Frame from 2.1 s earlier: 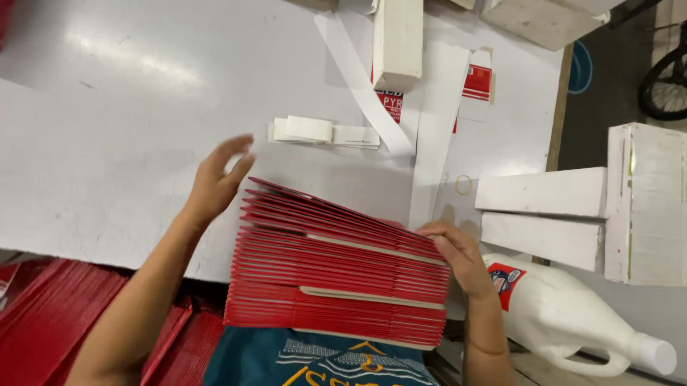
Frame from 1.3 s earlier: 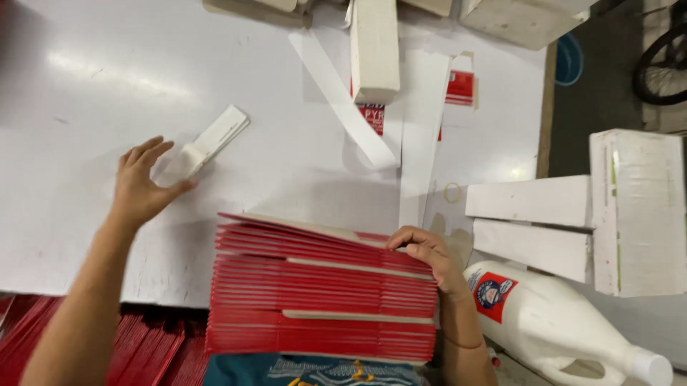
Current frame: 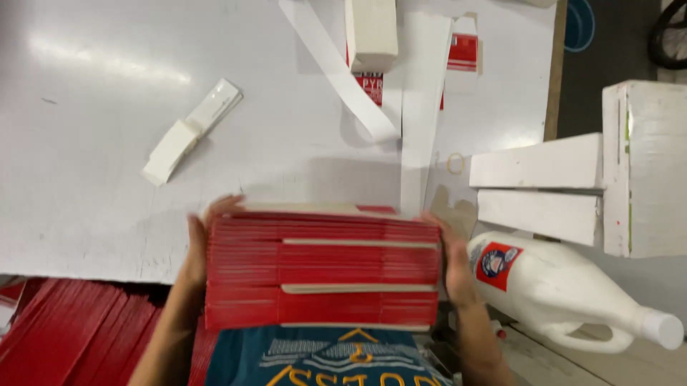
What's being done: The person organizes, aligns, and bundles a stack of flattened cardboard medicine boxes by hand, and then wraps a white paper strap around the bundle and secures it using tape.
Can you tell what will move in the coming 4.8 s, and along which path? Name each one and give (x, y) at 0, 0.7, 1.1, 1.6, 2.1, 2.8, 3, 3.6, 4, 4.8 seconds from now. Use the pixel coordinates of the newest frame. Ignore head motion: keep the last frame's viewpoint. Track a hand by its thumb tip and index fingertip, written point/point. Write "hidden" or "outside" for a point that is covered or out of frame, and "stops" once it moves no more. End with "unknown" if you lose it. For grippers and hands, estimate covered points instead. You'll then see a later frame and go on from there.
stack of flattened red medicine boxes: (322, 270) (331, 258) (330, 263) (334, 248) (344, 222) (289, 180) (289, 211) (279, 203) (267, 197) (327, 251)
left hand: (194, 211)/(237, 192) (254, 178)/(280, 201) (258, 179)/(280, 207) (258, 179)/(283, 207) (196, 215)/(215, 183) (230, 267)/(184, 187) (253, 275)/(165, 196) (248, 269)/(217, 222) (224, 281)/(94, 190) (191, 191)/(203, 168)
right hand: (465, 238)/(432, 211) (338, 263)/(360, 194) (360, 324)/(353, 227) (350, 287)/(347, 207) (365, 257)/(358, 199) (352, 220)/(355, 157) (346, 213)/(349, 158) (322, 222)/(320, 177) (334, 210)/(328, 171) (356, 272)/(329, 218)

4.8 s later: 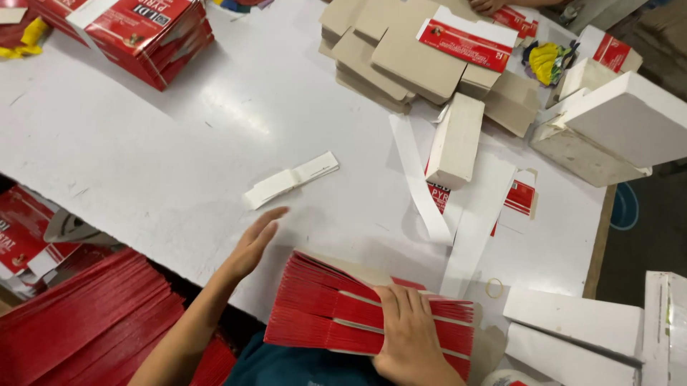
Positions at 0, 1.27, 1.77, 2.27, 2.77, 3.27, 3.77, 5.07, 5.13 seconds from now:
stack of flattened red medicine boxes: (367, 316) (366, 312) (371, 307) (361, 335) (355, 329) (350, 342) (345, 329) stops
left hand: (275, 226)/(284, 213) (280, 263)/(299, 242) (282, 265)/(298, 244) (271, 275)/(291, 261) (275, 245)/(289, 247) (290, 249)/(304, 248) (255, 265)/(285, 253) (304, 260)/(302, 265) (298, 247)/(306, 267)

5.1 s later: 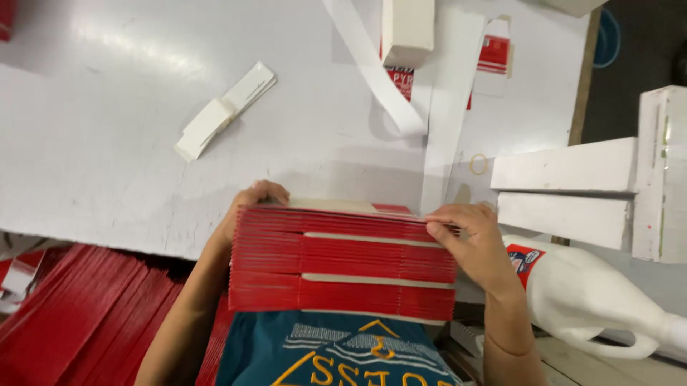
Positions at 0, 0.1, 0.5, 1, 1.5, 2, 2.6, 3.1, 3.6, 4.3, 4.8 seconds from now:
stack of flattened red medicine boxes: (343, 261) (342, 261) (348, 251) (356, 237) (354, 241) (348, 239) (349, 239) (348, 241) (350, 241) (357, 244) (349, 233)
left hand: (277, 199)/(280, 202) (266, 186)/(285, 203) (265, 173)/(293, 198) (269, 171)/(295, 192) (198, 208)/(230, 187) (235, 307)/(233, 261) (220, 299)/(238, 248) (213, 296)/(241, 241) (209, 293)/(237, 241) (288, 287)/(233, 225) (348, 268)/(383, 188)
right hand: (433, 223)/(428, 216) (423, 227)/(417, 211) (382, 314)/(383, 213) (376, 292)/(388, 203) (371, 292)/(381, 207) (369, 291)/(381, 201) (370, 290)/(383, 200) (371, 291)/(382, 201) (373, 292)/(383, 201) (373, 289)/(380, 207) (372, 282)/(385, 208)

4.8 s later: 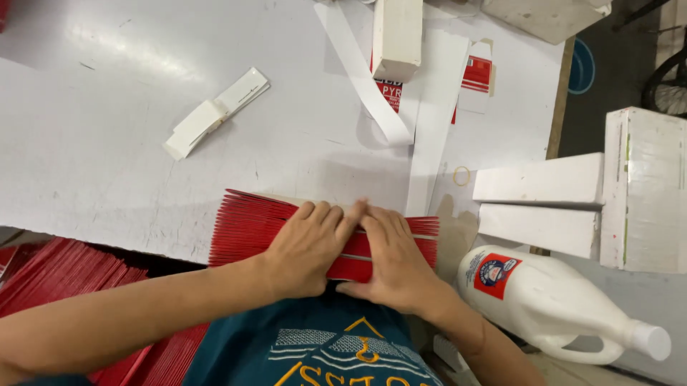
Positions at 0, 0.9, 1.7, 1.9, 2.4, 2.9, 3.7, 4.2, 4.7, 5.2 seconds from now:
stack of flattened red medicine boxes: (324, 238) (130, 170) (133, 163) (128, 166) (120, 177) (118, 186) (122, 176) (124, 172) (131, 167) (139, 204)
long white paper strap: (360, 77) (437, 92) (548, 52) (510, 72) (339, 183) (351, 161) (356, 152) (354, 167) (355, 175) (326, 147)
left hand: (323, 274)/(357, 197) (159, 196)/(91, 124) (163, 194)/(93, 123) (168, 197)/(95, 124) (164, 195)/(99, 123) (164, 203)/(101, 128) (168, 198)/(105, 122) (171, 196)/(108, 122) (168, 192)/(106, 117) (189, 230)/(142, 156)
right hand: (345, 286)/(358, 215) (463, 120)/(466, 112) outside/(644, 30) (529, 8)/(529, 6) (351, 225)/(348, 207) (365, 179)/(380, 161) (340, 245)/(332, 228) (351, 264)/(324, 255) (329, 299)/(328, 267) (338, 285)/(344, 252)

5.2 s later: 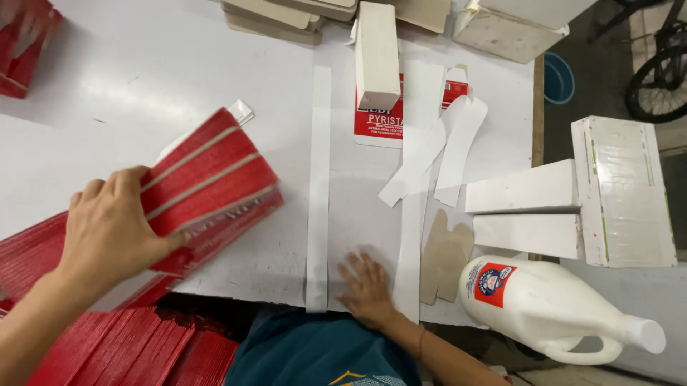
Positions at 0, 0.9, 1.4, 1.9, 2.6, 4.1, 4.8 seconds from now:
stack of flattened red medicine boxes: (140, 220) (324, 289) (324, 271) (335, 280) (328, 282) (327, 268) (322, 214)
left hand: (185, 244)/(143, 177) (248, 202)/(259, 185) (215, 245)/(239, 223) (227, 243)/(250, 229) (244, 230)/(263, 233) (262, 273)/(265, 242) (254, 273)/(261, 223)
right hand: (334, 299)/(338, 265) (426, 245)/(402, 257) (451, 263)/(424, 235) (455, 263)/(429, 239) (419, 244)/(408, 248) (391, 299)/(392, 223) (395, 234)/(383, 174)

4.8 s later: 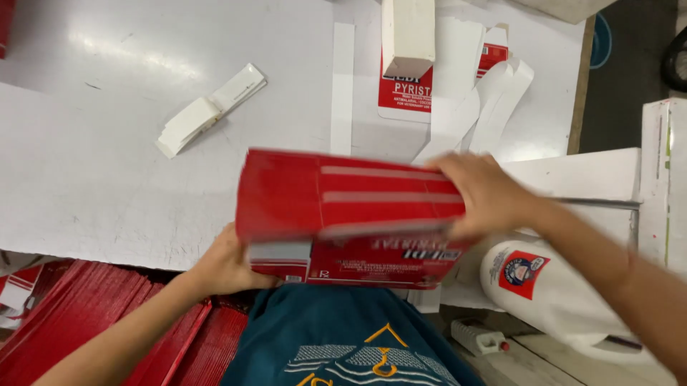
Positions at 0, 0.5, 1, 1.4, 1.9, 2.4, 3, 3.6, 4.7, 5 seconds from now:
stack of flattened red medicine boxes: (352, 218) (353, 194) (350, 195) (346, 193) (350, 180) (353, 175) (352, 170) (349, 170) (348, 175) (342, 180)
long white paper strap: (342, 107) (342, 107) (342, 107) (342, 107) (342, 107) (336, 259) (362, 244) (350, 180) (345, 184) (343, 197)
left hand: (278, 280)/(283, 225) (286, 244)/(268, 206) (311, 222)/(263, 151) (363, 234)/(354, 180) (364, 229)/(358, 174) (367, 224)/(361, 167) (365, 220)/(359, 164) (364, 230)/(337, 146) (364, 228)/(357, 168) (363, 230)/(356, 170)
right hand: (437, 245)/(422, 173) (412, 164)/(396, 154) (403, 163)/(389, 153) (400, 169)/(389, 149) (391, 231)/(392, 229) (348, 295)/(338, 279) (370, 261)/(366, 254) (355, 178)/(362, 166) (377, 97)/(381, 77) (359, 128)/(354, 80)

